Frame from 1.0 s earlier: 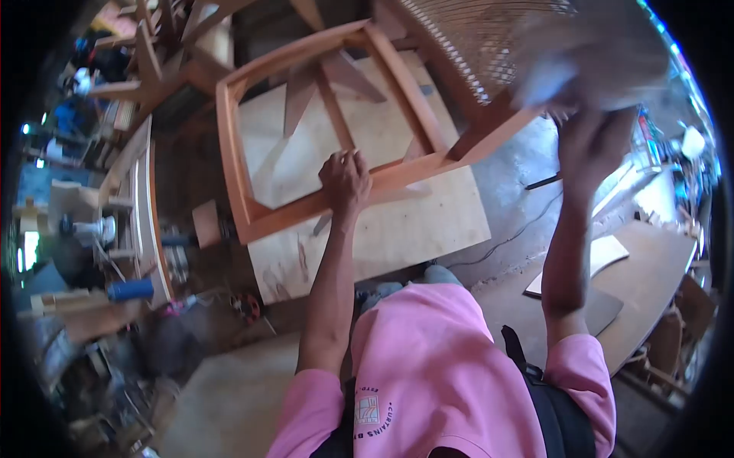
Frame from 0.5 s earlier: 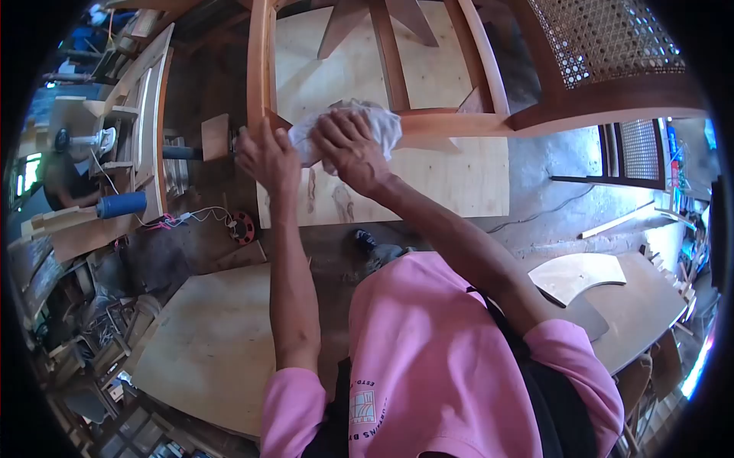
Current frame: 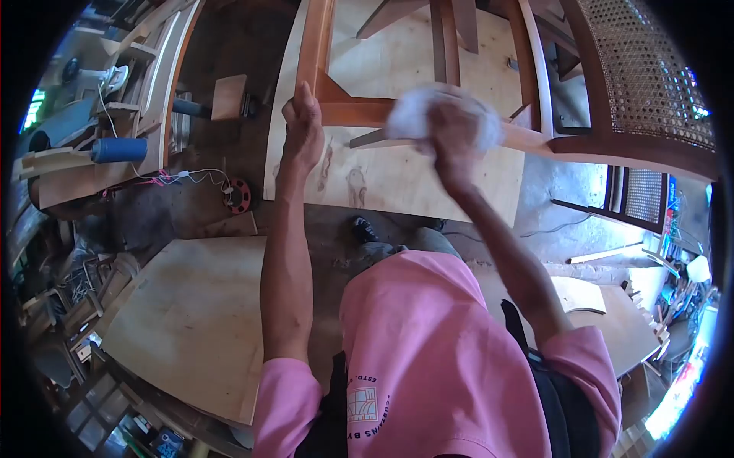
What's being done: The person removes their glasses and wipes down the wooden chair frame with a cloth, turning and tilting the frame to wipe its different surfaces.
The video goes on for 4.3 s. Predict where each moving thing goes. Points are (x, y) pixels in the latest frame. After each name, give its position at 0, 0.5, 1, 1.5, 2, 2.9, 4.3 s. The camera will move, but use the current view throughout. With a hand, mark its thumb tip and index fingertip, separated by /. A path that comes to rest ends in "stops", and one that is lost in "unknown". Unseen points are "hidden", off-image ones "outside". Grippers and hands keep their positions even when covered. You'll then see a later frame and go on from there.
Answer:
white wiping cloth: (442, 117) (430, 203) (436, 219) (480, 233) (530, 153) (580, 212) hidden
left hand: (310, 100)/(300, 89) (357, 180)/(347, 157) (441, 212)/(437, 200) (473, 221)/(464, 195) (320, 115)/(281, 111) (292, 107)/(299, 107) (291, 117)/(296, 106)
right hand: (437, 139)/(430, 113) (426, 205)/(413, 187) (491, 203)/(471, 205) (486, 240)/(479, 220) (514, 178)/(530, 153) (583, 216)/(576, 208) (562, 162)/(567, 155)

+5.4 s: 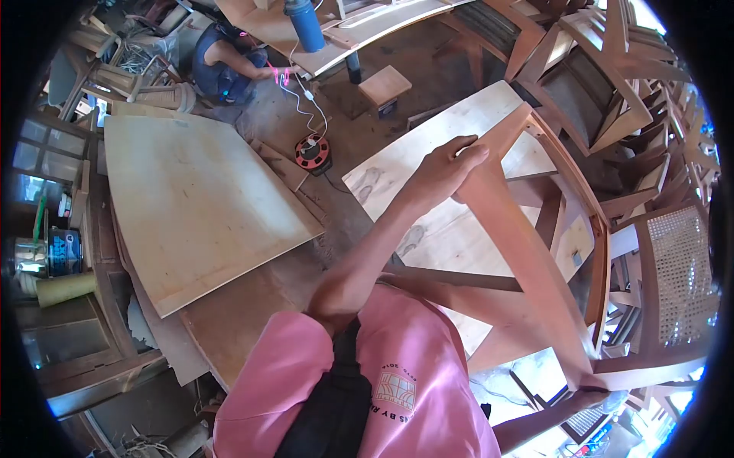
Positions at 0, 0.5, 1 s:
white wiping cloth: (614, 401) (649, 381) (645, 385)
left hand: (484, 149)/(476, 146) (464, 185)/(458, 176) (437, 108)/(475, 122)
right hand: (616, 376)/(617, 373) (642, 369)/(640, 363) (640, 377)/(637, 371)

